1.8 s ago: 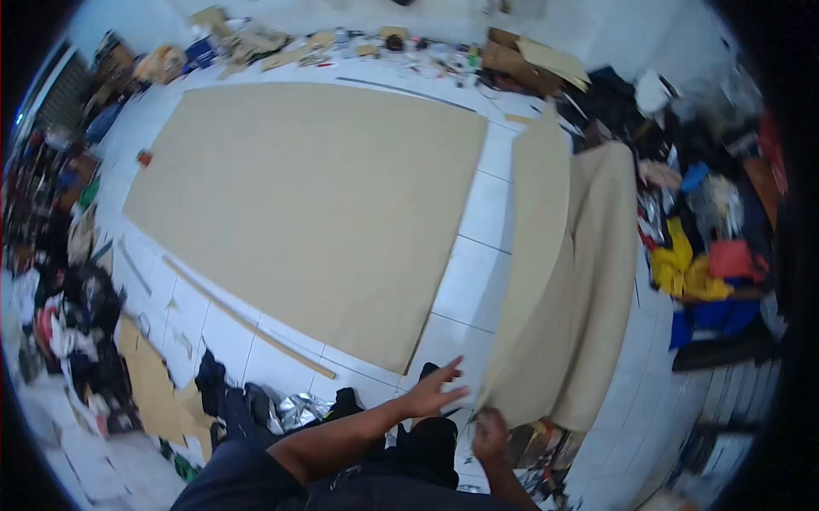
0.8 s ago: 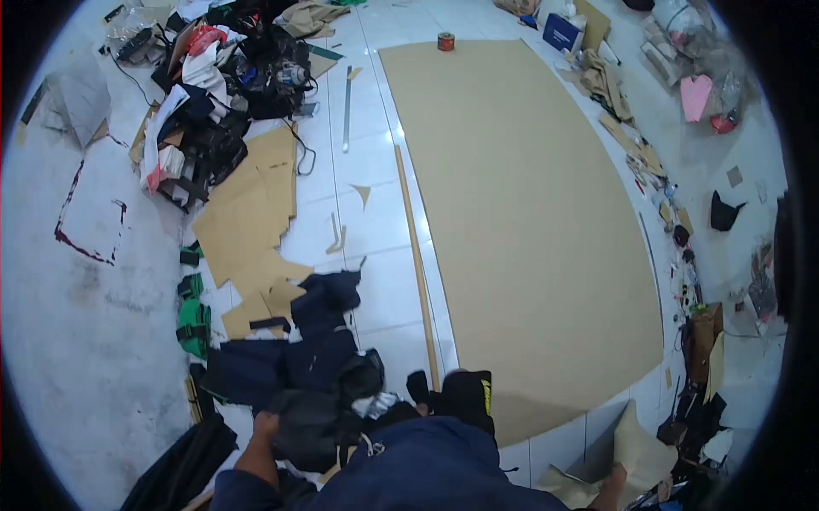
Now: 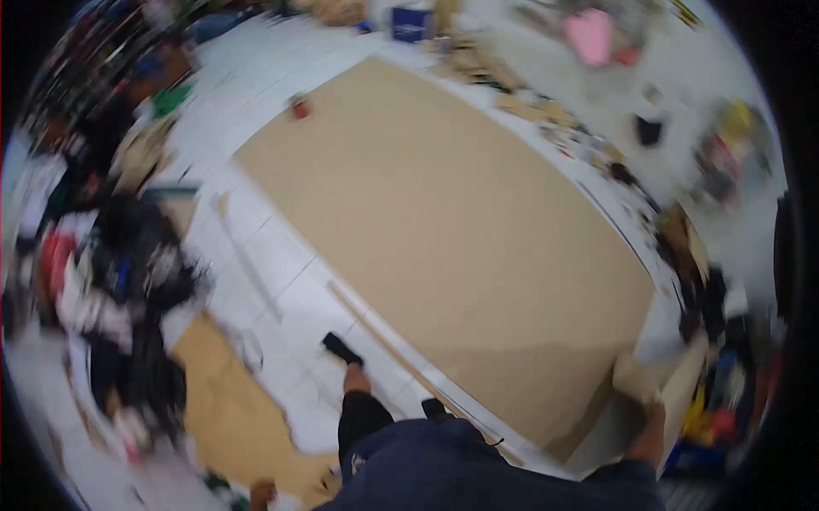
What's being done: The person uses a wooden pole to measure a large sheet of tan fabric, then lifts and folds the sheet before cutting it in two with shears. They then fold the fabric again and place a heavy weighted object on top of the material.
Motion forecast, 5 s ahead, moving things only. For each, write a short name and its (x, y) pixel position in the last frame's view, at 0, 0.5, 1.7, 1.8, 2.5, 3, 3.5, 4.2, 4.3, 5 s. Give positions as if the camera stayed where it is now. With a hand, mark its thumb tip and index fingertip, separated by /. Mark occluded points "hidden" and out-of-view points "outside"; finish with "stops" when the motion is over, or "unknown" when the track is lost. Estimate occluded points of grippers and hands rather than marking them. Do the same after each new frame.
large tan fabric sheet: (665, 390) (616, 313) (332, 59) (325, 43) (305, 1) outside (304, 104) (311, 82) (316, 81) (337, 98)
left hand: (271, 463)/(273, 468) (147, 186)/(149, 183) (184, 61)/(186, 62) (202, 45)/(203, 46) (284, 19)/(288, 19) (271, 32)/(274, 36) (294, 55)/(299, 59) (323, 59)/(323, 57) (317, 59)/(318, 57) (340, 96)/(341, 101)
right hand: (645, 407)/(645, 401) (541, 303)/(550, 313) (301, 98)/(305, 103) (294, 82)/(297, 88) (289, 4)/(293, 5) outside (251, 106)/(251, 105) (255, 131)/(253, 130) (251, 131)/(250, 131) (247, 122)/(247, 121)

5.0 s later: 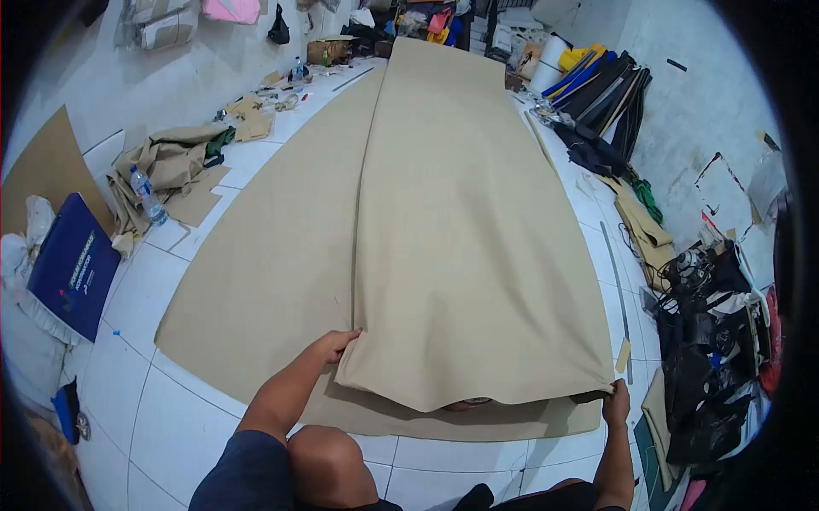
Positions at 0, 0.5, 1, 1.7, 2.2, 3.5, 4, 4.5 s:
large tan fabric sheet: (461, 224) (449, 232) (448, 243) (443, 216) (448, 223) (428, 246) (434, 227) (456, 198)
left hand: (362, 331)/(360, 338) (297, 250)/(293, 254) (310, 311)/(295, 328) (165, 242)/(152, 226) (168, 286)/(176, 284) (148, 315)/(142, 303) (152, 311)/(136, 311) (228, 262)/(227, 260)
right hand: (610, 395)/(614, 388) (593, 398)/(601, 392) (603, 407)/(612, 404) (579, 408)/(595, 397) (631, 368)/(626, 364) (596, 418)/(598, 409) (595, 416)/(597, 403) (635, 302)/(640, 294)

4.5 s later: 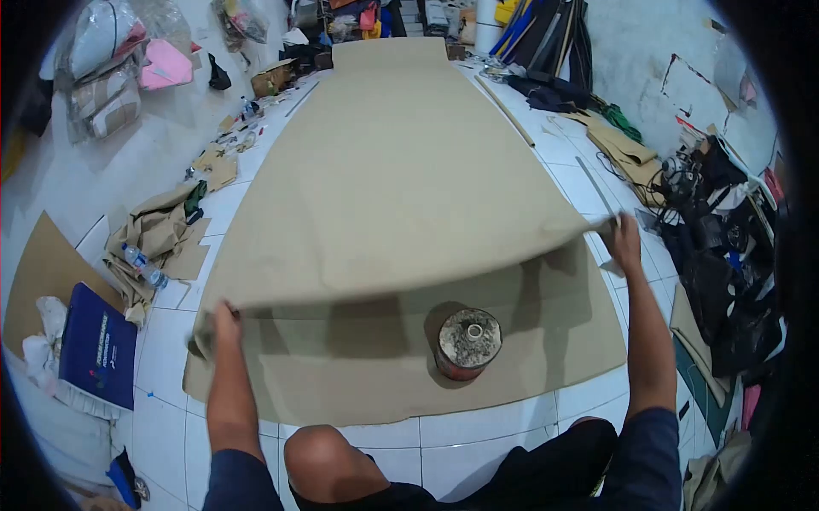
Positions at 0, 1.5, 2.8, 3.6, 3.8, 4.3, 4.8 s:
large tan fabric sheet: (390, 179) (391, 213) (437, 257) (464, 253) (469, 236) (516, 177) (480, 247)
red metal can weight: (467, 342) (467, 342) (479, 421) (484, 451) stops
left hand: (224, 300)/(223, 298) (294, 363)/(294, 362) (317, 382)/(323, 383) (299, 374)/(306, 378) (278, 352)/(281, 350) (181, 286)/(189, 284) (284, 377)/(290, 380)
right hand: (614, 222)/(618, 212) (505, 393)/(518, 386) (483, 426)/(489, 409) (590, 344)/(584, 363) (606, 306)/(602, 313) (695, 206)/(690, 209) (612, 355)/(613, 348)

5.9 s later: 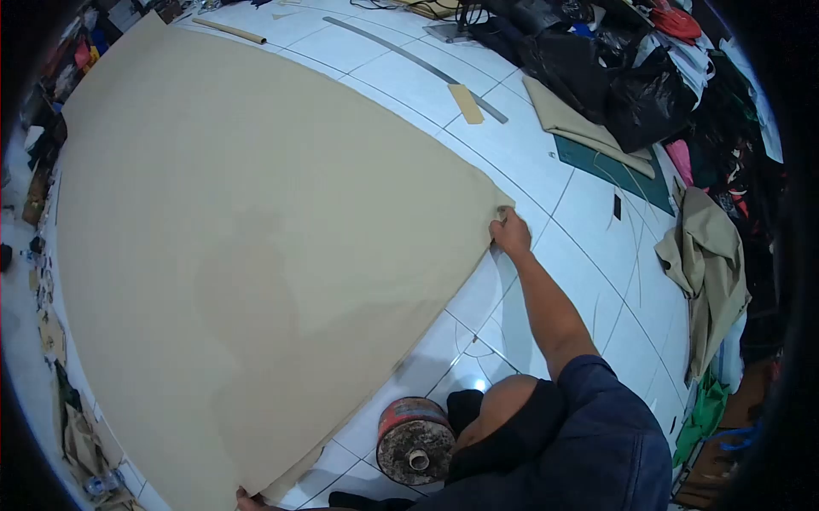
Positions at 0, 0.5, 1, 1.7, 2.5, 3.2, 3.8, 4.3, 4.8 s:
large tan fabric sheet: (250, 224) (216, 230) (181, 361) (183, 413) (177, 427) (222, 398) (244, 379) (240, 318) (222, 282)
left hand: (238, 478)/(244, 472) (242, 486)/(245, 483) (225, 491)/(234, 486) outside outside (219, 508)/(226, 508) stops
right hand: (496, 222)/(502, 207) (464, 200)/(483, 182) (412, 339)/(407, 306) (409, 357)/(405, 315) (412, 353)/(404, 313) (409, 355)/(392, 348) (413, 357)/(404, 353) (415, 349)/(402, 335) (392, 437)/(377, 415)

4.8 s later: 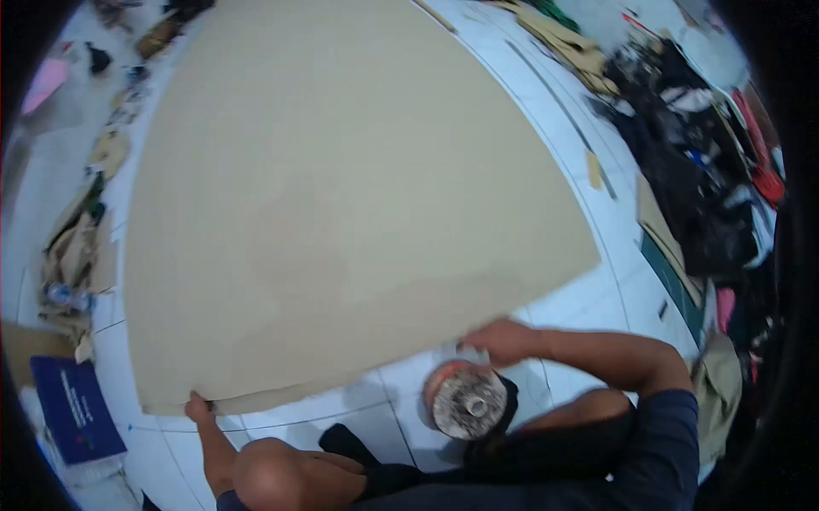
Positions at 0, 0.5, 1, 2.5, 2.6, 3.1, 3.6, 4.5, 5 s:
large tan fabric sheet: (339, 192) (293, 160) (248, 226) (343, 26) stops
red metal can weight: (465, 399) (461, 399) (459, 336) (424, 253) stops
left hand: (192, 389)/(201, 394) (178, 394)/(183, 395) (177, 397)/(172, 408) (174, 267)/(156, 310) (446, 34)/(357, 94) (611, 23)/(582, 27) outside outside outside
right hand: (470, 372)/(462, 350) (474, 422)/(461, 400) (472, 346)/(479, 327) (731, 378)/(722, 396) (734, 354)/(731, 369) (744, 134)/(740, 142) (694, 27)/(697, 34) outside outside

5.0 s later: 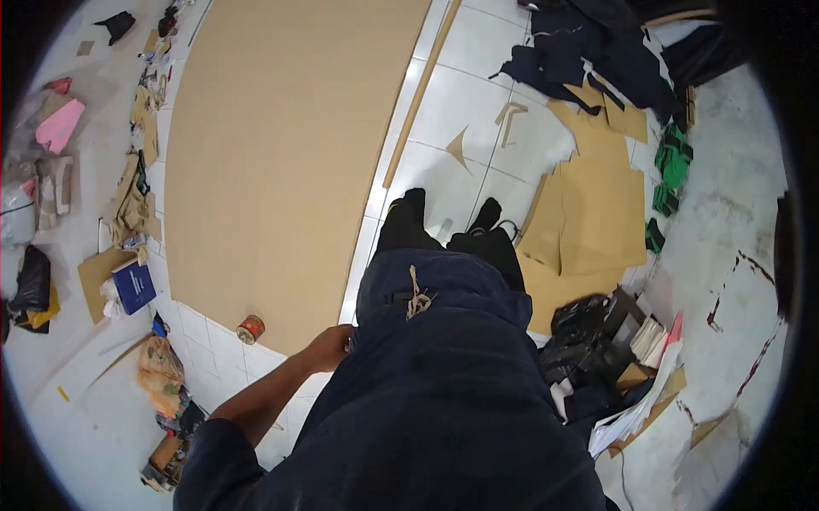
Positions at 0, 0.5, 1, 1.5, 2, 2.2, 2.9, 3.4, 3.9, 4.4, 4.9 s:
left hand: (360, 350)/(364, 340) (400, 354)/(399, 343) (393, 356)/(400, 348) (397, 353)/(395, 348) (387, 349)/(390, 344) (377, 357)/(376, 354) (391, 366)/(402, 361) (395, 387)/(407, 381) (386, 374)/(407, 375) (380, 364)/(390, 374) (385, 372)/(378, 371)
right hand: (517, 394)/(515, 386) (545, 383)/(542, 375) (544, 384)/(540, 375) (544, 387)/(540, 377) (548, 394)/(544, 382) (552, 393)/(548, 381) (566, 388)/(558, 377) (581, 345)/(568, 337) (425, 325)/(424, 319) (421, 327)/(421, 314) (414, 324)/(412, 309)

